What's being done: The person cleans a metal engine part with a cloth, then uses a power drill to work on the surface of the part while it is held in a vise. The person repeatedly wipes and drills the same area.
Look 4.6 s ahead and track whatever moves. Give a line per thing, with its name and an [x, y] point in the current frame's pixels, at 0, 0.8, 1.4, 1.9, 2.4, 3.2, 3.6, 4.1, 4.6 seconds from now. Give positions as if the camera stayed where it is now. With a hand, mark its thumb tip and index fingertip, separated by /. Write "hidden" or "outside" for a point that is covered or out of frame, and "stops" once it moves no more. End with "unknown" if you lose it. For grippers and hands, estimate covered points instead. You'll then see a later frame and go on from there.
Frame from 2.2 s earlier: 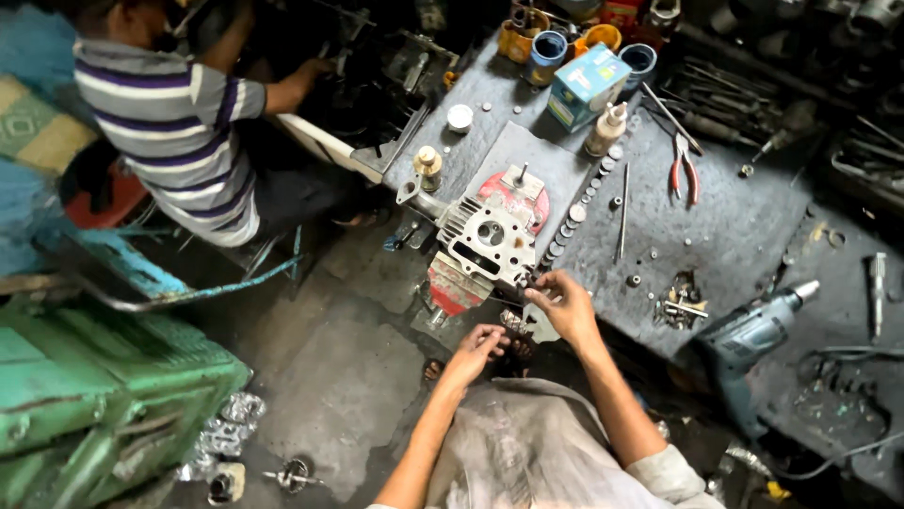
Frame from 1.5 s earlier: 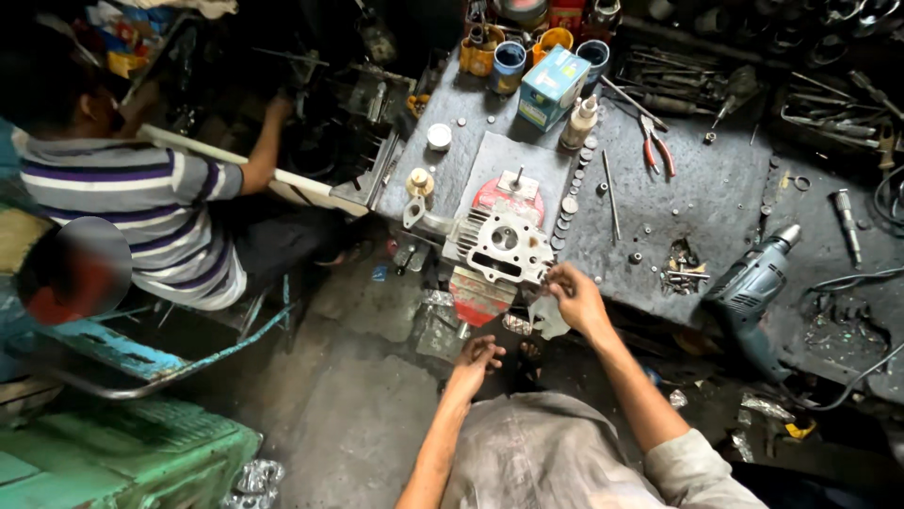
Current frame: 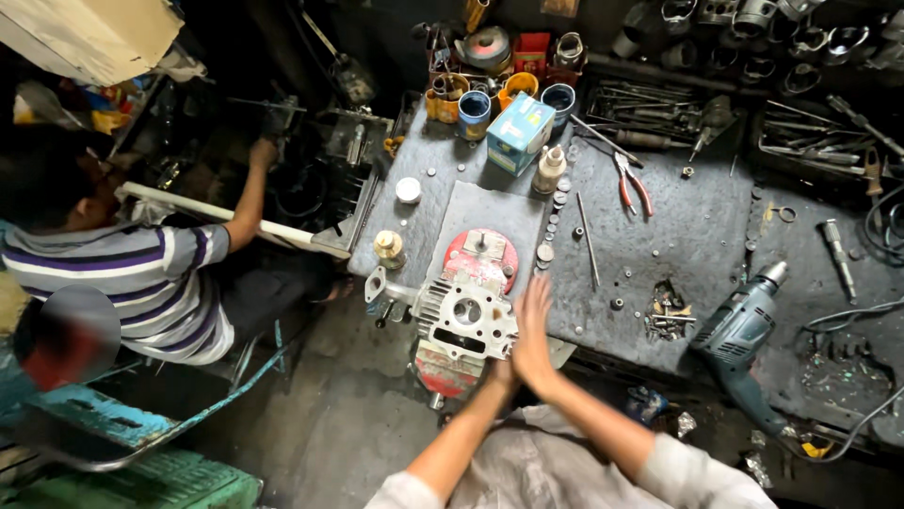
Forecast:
right hand: [511, 305]/[532, 273] [527, 296]/[547, 266] [518, 318]/[532, 283] [520, 294]/[537, 261] [528, 284]/[555, 257] [517, 309]/[539, 276] [519, 302]/[536, 274] [512, 291]/[539, 260] [523, 282]/[547, 252]

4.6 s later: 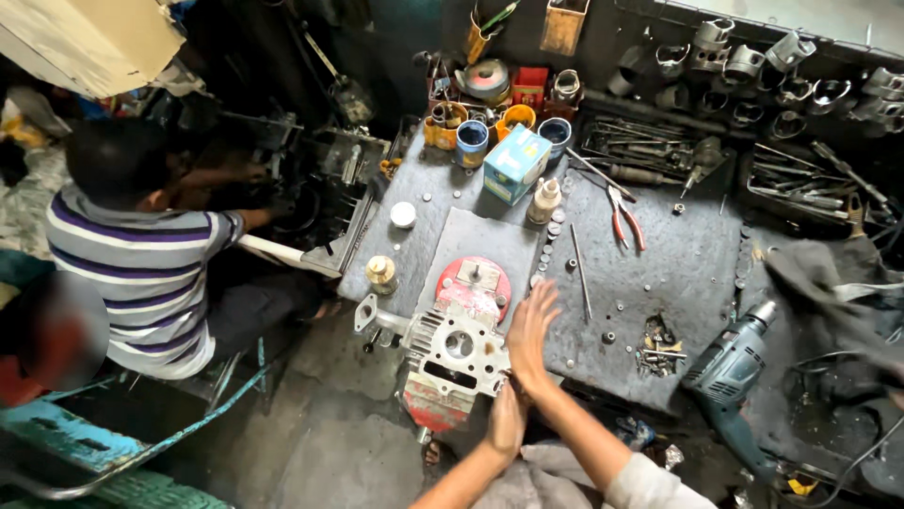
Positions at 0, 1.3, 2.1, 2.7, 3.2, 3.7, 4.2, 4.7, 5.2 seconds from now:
left hand: [497, 373]/[514, 354] [500, 378]/[512, 356] [494, 368]/[511, 347] [497, 374]/[515, 357] [499, 366]/[518, 350] [500, 361]/[517, 347] [505, 355]/[524, 341] [500, 353]/[520, 338] [501, 368]/[520, 353]
right hand: [513, 314]/[536, 285] [518, 321]/[541, 296] [504, 343]/[526, 311] [513, 315]/[532, 287] [511, 333]/[530, 304] [499, 352]/[526, 315] stops

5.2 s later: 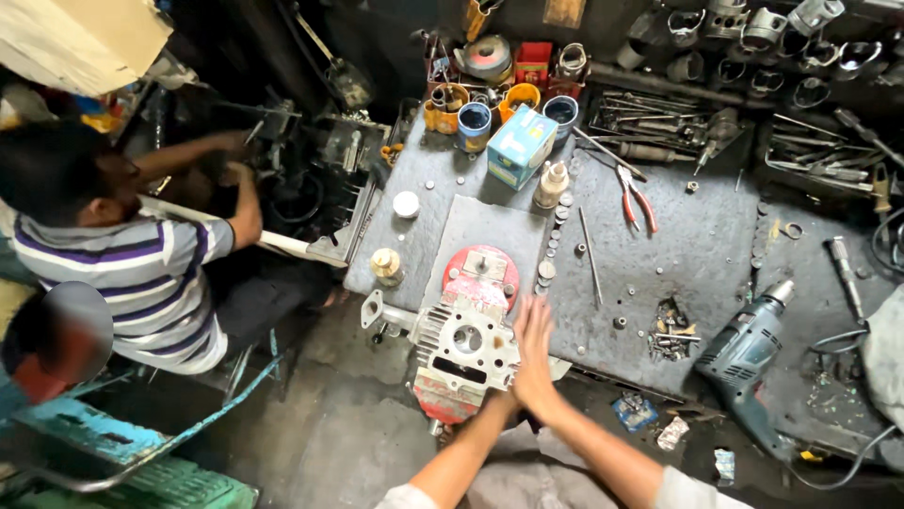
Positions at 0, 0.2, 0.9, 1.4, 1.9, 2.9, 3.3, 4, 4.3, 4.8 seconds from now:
thin dark valve-turning rod: hidden hidden hidden hidden hidden hidden hidden [522, 361] [526, 338] [524, 345]
left hand: [508, 346]/[528, 330] [510, 354]/[529, 338] [506, 341]/[527, 326] [509, 346]/[526, 328] [509, 346]/[529, 330] [503, 346]/[523, 332] [505, 352]/[523, 336] [493, 383]/[505, 371] [465, 419]/[482, 411] [482, 453]/[493, 447]
right hand: [507, 334]/[532, 294] [520, 302]/[552, 270] [520, 333]/[535, 295] [521, 308]/[545, 277] [522, 299]/[546, 268] [522, 299]/[540, 267] [522, 293]/[548, 266] [522, 345]/[523, 325] [524, 352]/[522, 350] [522, 372]/[527, 347]

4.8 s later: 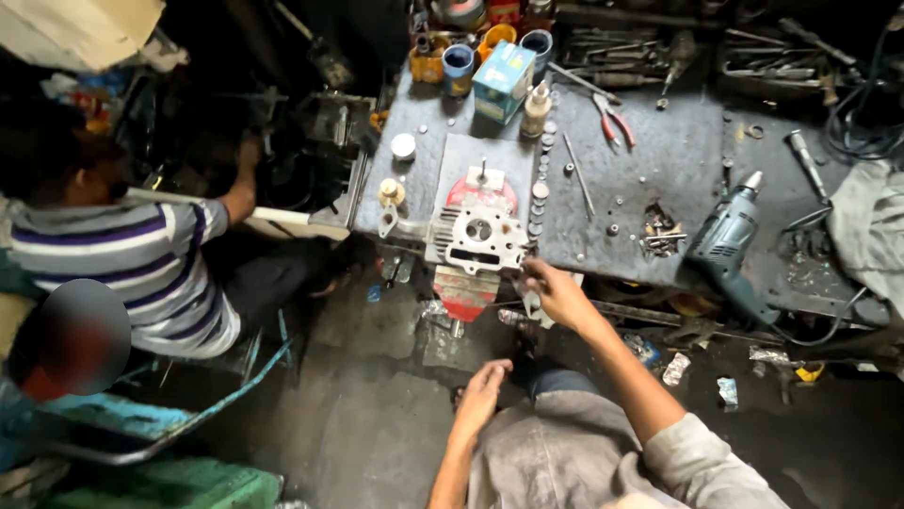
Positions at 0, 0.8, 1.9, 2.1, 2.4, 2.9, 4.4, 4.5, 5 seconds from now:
grey-blue power drill: [722, 242] [722, 242] [742, 255] [685, 298] [631, 293] [604, 306] [579, 305] [579, 304] [571, 305]
left hand: [502, 369]/[511, 365] [607, 325]/[594, 313] [676, 284]/[678, 274] [684, 255]/[667, 250] [683, 266]/[650, 252] [630, 278]/[620, 273] [573, 280]/[558, 272] [580, 279]/[570, 275] [569, 276]/[564, 279]
right hand: [529, 280]/[530, 258] [731, 255]/[753, 230] [789, 302]/[784, 251] [756, 344]/[736, 283] [693, 334]/[671, 284] [646, 311]/[619, 308] [633, 325]/[603, 308] [630, 325]/[599, 310] [607, 329]/[613, 302]

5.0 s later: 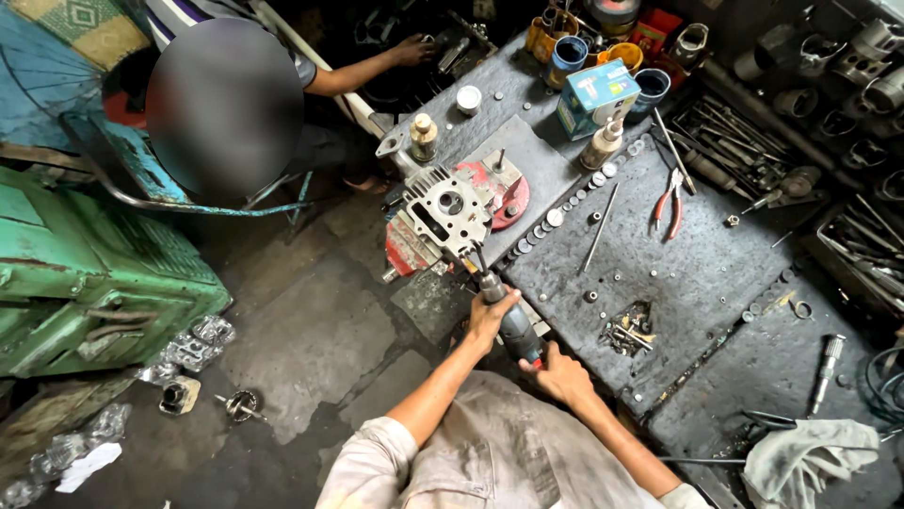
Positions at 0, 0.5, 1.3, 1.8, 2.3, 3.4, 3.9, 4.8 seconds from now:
left hand: [517, 295]/[513, 295] [514, 282]/[509, 282] [501, 263]/[501, 274] stops
right hand: [520, 366]/[549, 351] [523, 363]/[527, 342] [529, 363]/[531, 341] [531, 355]/[534, 344] [530, 354]/[532, 343] stops

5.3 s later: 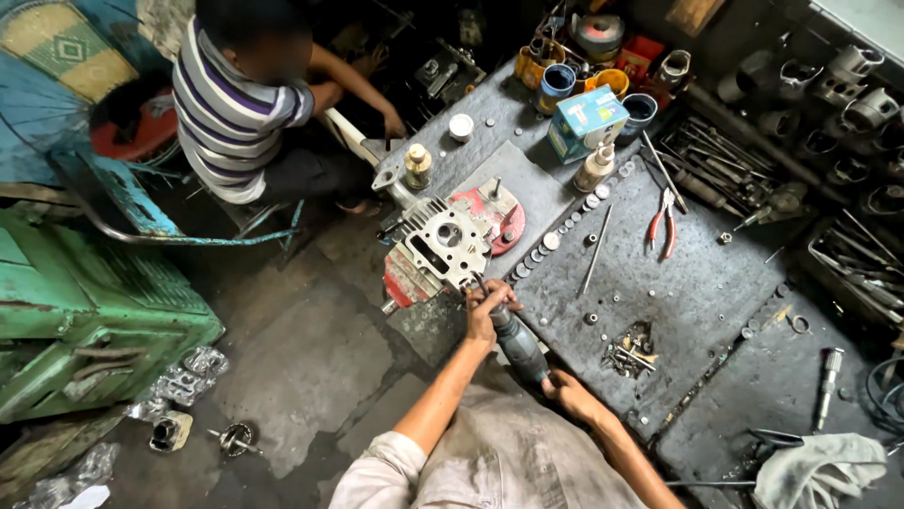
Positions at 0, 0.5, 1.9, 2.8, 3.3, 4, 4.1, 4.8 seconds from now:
left hand: [502, 287]/[505, 295] [501, 287]/[504, 292] [510, 331]/[513, 305] [513, 327]/[510, 314] stops
right hand: [535, 374]/[539, 361] [536, 377]/[540, 364] [540, 404]/[540, 369] [541, 400]/[543, 368] [534, 380]/[544, 362] stops

